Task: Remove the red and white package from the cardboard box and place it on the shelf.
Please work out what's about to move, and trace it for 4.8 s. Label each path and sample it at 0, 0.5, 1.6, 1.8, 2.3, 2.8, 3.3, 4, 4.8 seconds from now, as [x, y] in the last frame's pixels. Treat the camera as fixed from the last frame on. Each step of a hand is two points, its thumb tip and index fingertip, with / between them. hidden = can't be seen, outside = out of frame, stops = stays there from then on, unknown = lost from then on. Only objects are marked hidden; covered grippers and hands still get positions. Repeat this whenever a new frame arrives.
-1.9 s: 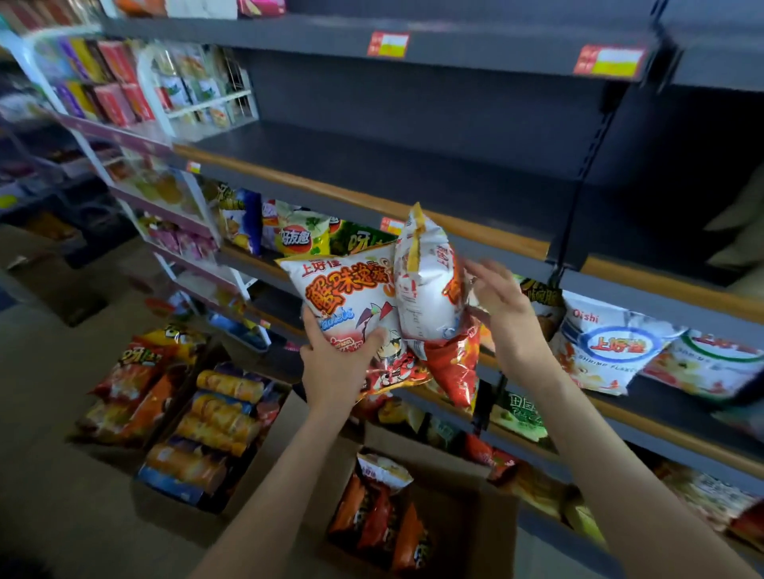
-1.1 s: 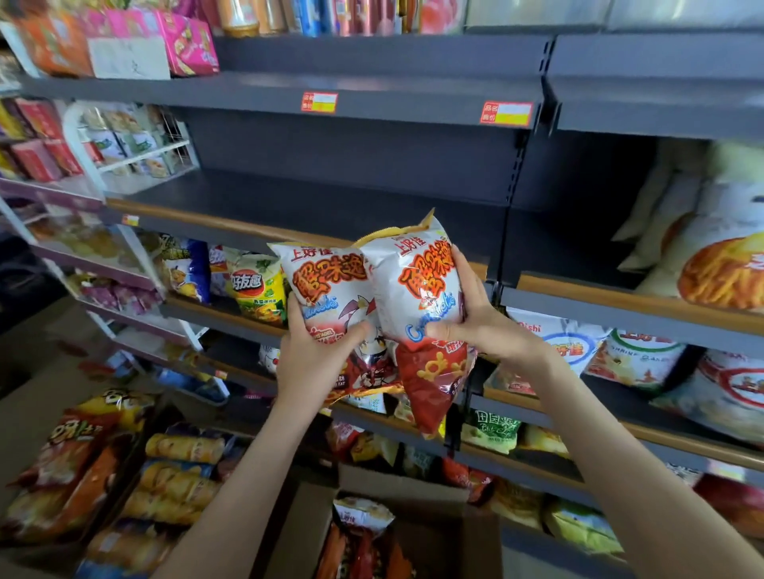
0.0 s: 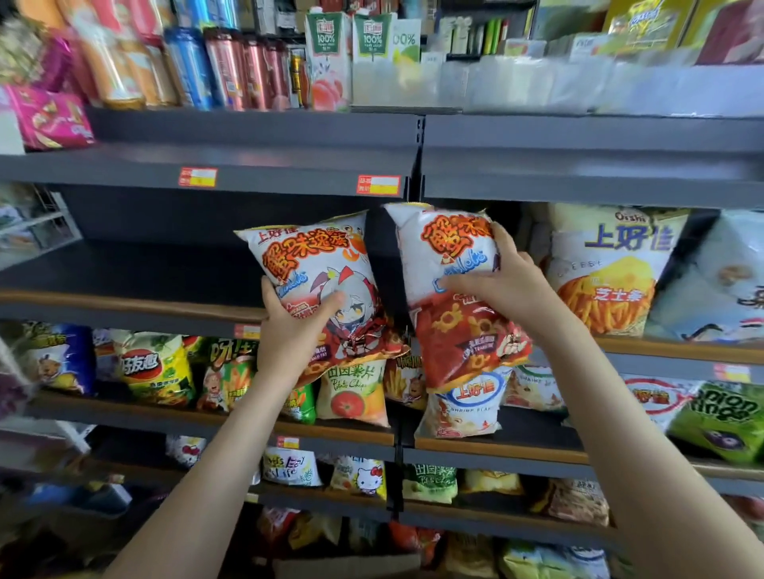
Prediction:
red and white crab snack bag: [456, 293] [454, 276] [440, 263] [440, 260] [447, 251] [441, 254] [448, 243] [451, 239] [455, 242]
red and white crab snack bag: [322, 293] [329, 281] [333, 272] [320, 269] [328, 254] [341, 248] [358, 245] stops
left hand: [343, 293]/[276, 269] [355, 283]/[281, 258] [352, 269]/[289, 247] [337, 266]/[270, 241] [339, 253]/[283, 227] [349, 247]/[305, 215] [372, 247]/[323, 207] [374, 251]/[329, 217] [371, 252]/[326, 218]
right hand: [444, 280]/[492, 217] [435, 262]/[485, 214] [427, 257]/[464, 205] [427, 258]/[468, 205] [437, 248]/[486, 203] [434, 286]/[449, 219] [439, 284]/[441, 216] [435, 261]/[456, 201] [436, 281]/[456, 213]

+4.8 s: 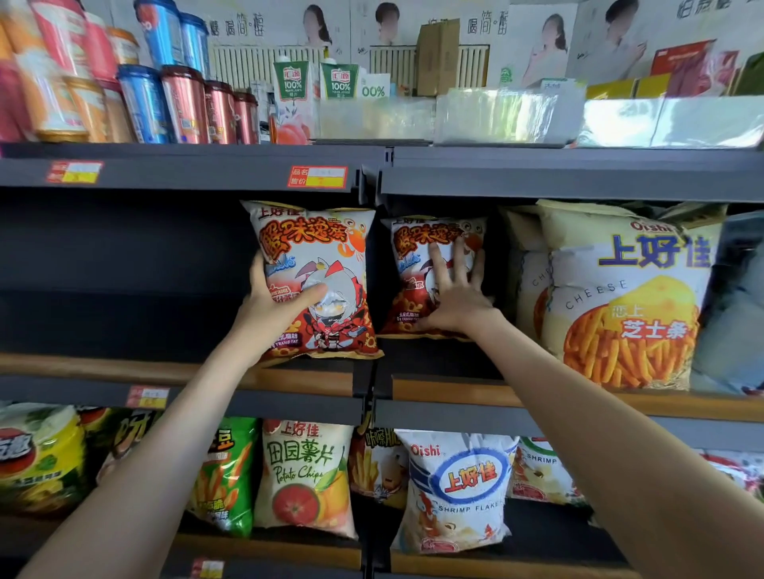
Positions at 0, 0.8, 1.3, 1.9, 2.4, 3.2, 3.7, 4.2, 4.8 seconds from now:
red and white crab snack bag: [432, 275] [445, 269] [429, 252] [429, 252] [429, 252] [429, 252] [429, 252] [429, 252] hidden
red and white crab snack bag: [316, 282] [319, 283] [320, 282] [307, 277] [321, 291] [347, 286] [315, 279] [394, 290] [440, 277]
left hand: [325, 285]/[271, 247] [329, 284]/[276, 253] [326, 271]/[279, 252] [317, 317]/[247, 245] [313, 295]/[270, 263] [357, 325]/[308, 257] [356, 309]/[307, 295] [420, 328]/[371, 257] [420, 337]/[428, 259]
right hand: [412, 328]/[432, 244] [423, 319]/[430, 243] [348, 307]/[370, 239] [337, 325]/[335, 237] [337, 297]/[347, 247] [375, 299]/[377, 247] [353, 278]/[322, 233] [408, 314]/[421, 242] [436, 335]/[469, 240]

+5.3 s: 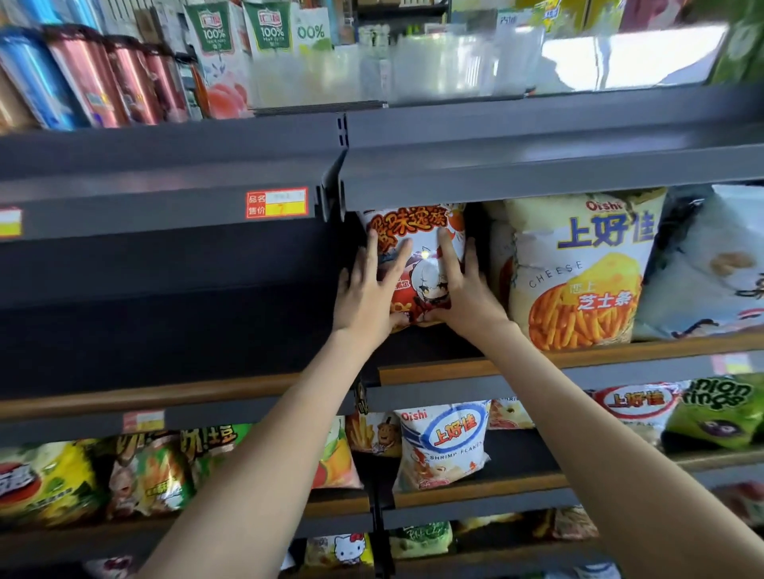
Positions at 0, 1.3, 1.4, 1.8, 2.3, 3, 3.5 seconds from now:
red and white crab snack bag: [415, 263] hidden hidden hidden hidden hidden [395, 251]
red and white crab snack bag: hidden outside outside outside outside outside [211, 431]
left hand: [408, 314]/[402, 237] outside outside outside outside outside [225, 446]/[117, 381]
right hand: [423, 314]/[445, 227] outside outside outside outside [213, 506]/[216, 464] [254, 500]/[265, 362]

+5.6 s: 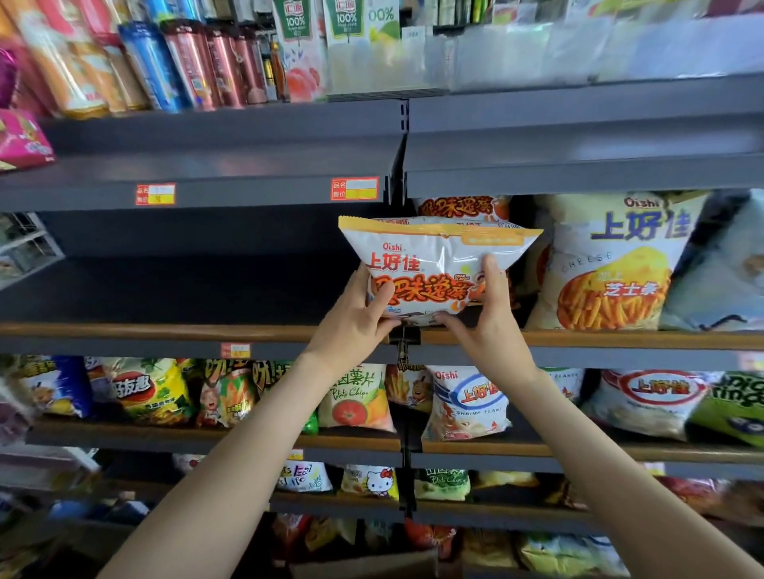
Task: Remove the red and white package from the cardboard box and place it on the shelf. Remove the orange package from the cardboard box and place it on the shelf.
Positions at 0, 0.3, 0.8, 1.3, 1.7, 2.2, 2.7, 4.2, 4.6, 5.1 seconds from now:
red and white crab snack bag: [434, 269] [461, 265] [461, 261] [465, 260] [466, 259] [379, 301] stops
left hand: [405, 312]/[401, 259] [430, 319]/[422, 250] [453, 307]/[428, 227] [460, 296]/[433, 219] [466, 308]/[459, 240] [349, 474]/[325, 422] outside outside outside outside
right hand: [443, 311]/[483, 250] [472, 305]/[514, 238] [461, 299]/[511, 207] [467, 294]/[503, 225] [478, 304]/[499, 241] [384, 475]/[392, 416] outside/[336, 544] outside outside outside

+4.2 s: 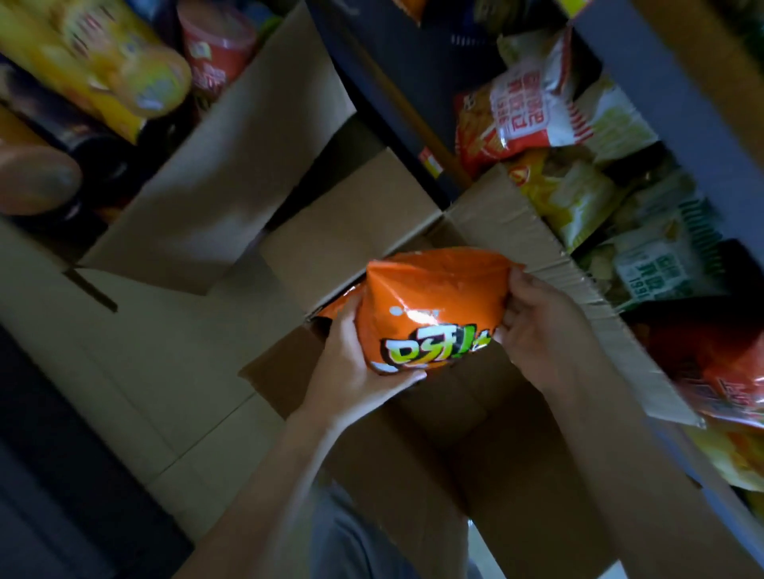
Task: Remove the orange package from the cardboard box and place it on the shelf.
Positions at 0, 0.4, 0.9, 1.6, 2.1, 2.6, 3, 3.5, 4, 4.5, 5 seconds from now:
orange potato snack bag: [432, 310] [334, 259] [318, 288] hidden hidden hidden hidden hidden hidden hidden hidden
left hand: [427, 371]/[374, 286] [356, 307]/[289, 238] [329, 322]/[268, 265] unknown
right hand: [504, 269]/[493, 267] [417, 302]/[456, 243] [406, 357]/[421, 291] unknown

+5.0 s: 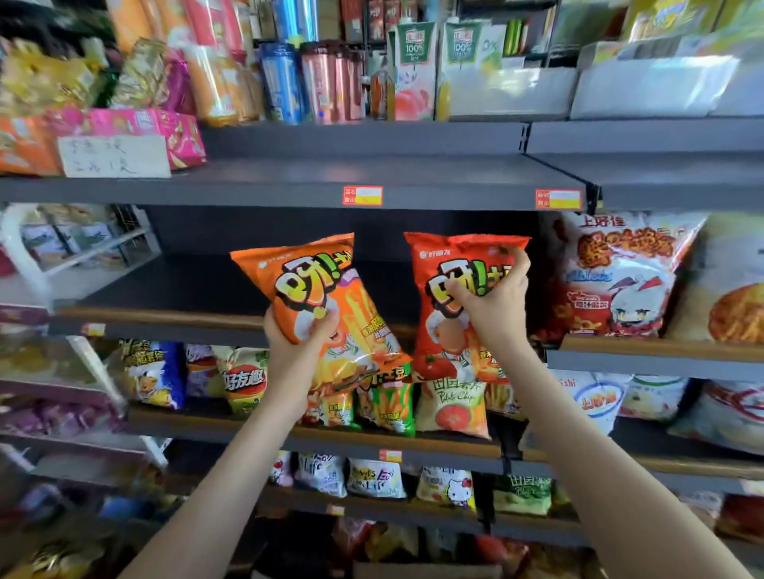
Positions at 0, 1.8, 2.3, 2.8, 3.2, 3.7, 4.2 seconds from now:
orange potato snack bag: [325, 313] [375, 255] [403, 256] [431, 257] [463, 258] [466, 246] [449, 248]
red potato snack bag: [463, 304] [462, 246] [466, 234] [480, 213] hidden hidden hidden
left hand: [337, 311]/[286, 297] [379, 247]/[344, 225] unknown
right hand: [448, 282]/[508, 246] [445, 278]/[476, 213] [459, 273]/[481, 213] [437, 267]/[468, 216] [447, 286]/[487, 228] [444, 273]/[490, 223] [412, 318]/[443, 268]

